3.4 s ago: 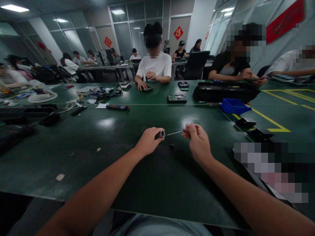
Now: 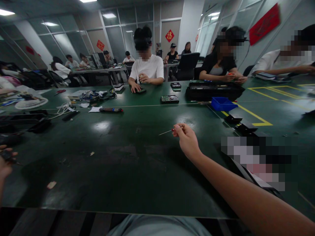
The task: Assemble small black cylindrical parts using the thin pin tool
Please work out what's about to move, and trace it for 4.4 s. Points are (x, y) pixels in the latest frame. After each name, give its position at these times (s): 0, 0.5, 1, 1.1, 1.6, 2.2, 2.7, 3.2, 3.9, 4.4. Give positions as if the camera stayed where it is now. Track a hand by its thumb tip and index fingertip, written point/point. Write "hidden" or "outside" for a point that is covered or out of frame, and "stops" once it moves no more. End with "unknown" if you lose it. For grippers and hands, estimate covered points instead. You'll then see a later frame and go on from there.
thin pin tool with red handle: (172, 130) (172, 130) (172, 131) (172, 131) (173, 130) (169, 136) (167, 133) (167, 136) (166, 136) (169, 132)
black cylindrical part with silver rim: hidden hidden hidden (43, 139) (107, 123) (151, 137) stops
right hand: (176, 125)/(174, 127) (176, 125)/(173, 128) (175, 126)/(173, 128) (175, 125)/(173, 128) (176, 125)/(173, 128) (170, 128)/(169, 134) (171, 129)/(169, 129) (168, 129)/(174, 143) (169, 131)/(165, 134) (174, 126)/(170, 129)

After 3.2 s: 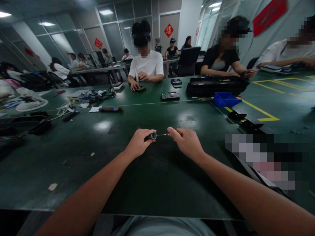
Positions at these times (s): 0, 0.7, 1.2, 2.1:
thin pin tool with red handle: (167, 134) (167, 135) (170, 130) (175, 124)
right hand: (168, 128)/(175, 142) (170, 130)/(166, 133) (175, 124)/(171, 128) (180, 123)/(177, 122)

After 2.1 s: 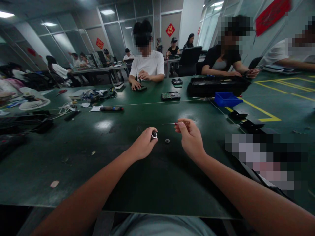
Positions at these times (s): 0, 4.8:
thin pin tool with red handle: (175, 123) (172, 129)
black cylindrical part with silver rim: (154, 135) (30, 142)
left hand: (158, 139)/(158, 133) (34, 138)/(30, 138)
right hand: (180, 122)/(178, 121) (174, 124)/(172, 127)

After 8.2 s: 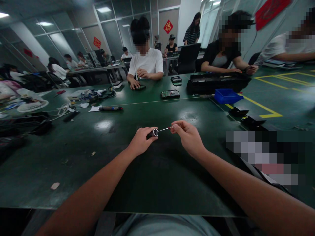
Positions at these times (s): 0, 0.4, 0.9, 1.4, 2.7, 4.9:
thin pin tool with red handle: (170, 127) (174, 129) (175, 125) (176, 124) (174, 127) (172, 130)
black cylindrical part with silver rim: (153, 133) (154, 133) (152, 133) (157, 140) (94, 133) hidden
left hand: (157, 137)/(158, 129) (156, 137)/(159, 128) (156, 136)/(157, 129) (165, 143)/(162, 140) (95, 126)/(98, 126) unknown
right hand: (172, 124)/(171, 125) (179, 119)/(177, 125) (182, 119)/(178, 122) (183, 118)/(179, 121) (178, 120)/(175, 124) (175, 122)/(173, 127)

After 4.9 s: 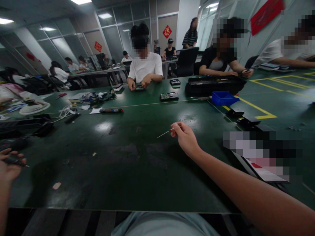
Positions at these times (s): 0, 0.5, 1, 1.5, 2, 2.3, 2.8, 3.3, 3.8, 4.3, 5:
black cylindrical part with silver rim: hidden hidden (27, 145) (92, 123) (155, 133) (152, 136) (153, 135) stops

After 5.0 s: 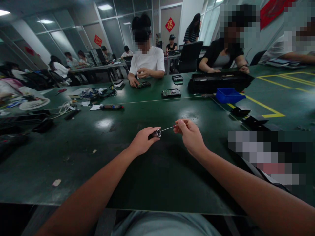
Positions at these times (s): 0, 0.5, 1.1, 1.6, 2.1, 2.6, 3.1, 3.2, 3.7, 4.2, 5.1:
right hand: (178, 120)/(175, 123) (178, 120)/(175, 123) (173, 121)/(176, 132) (174, 122)/(170, 129) (174, 123)/(174, 125) (181, 117)/(178, 123) (176, 120)/(175, 128) (174, 120)/(178, 132) (176, 121)/(172, 127) (175, 124)/(174, 121) (178, 119)/(176, 123)

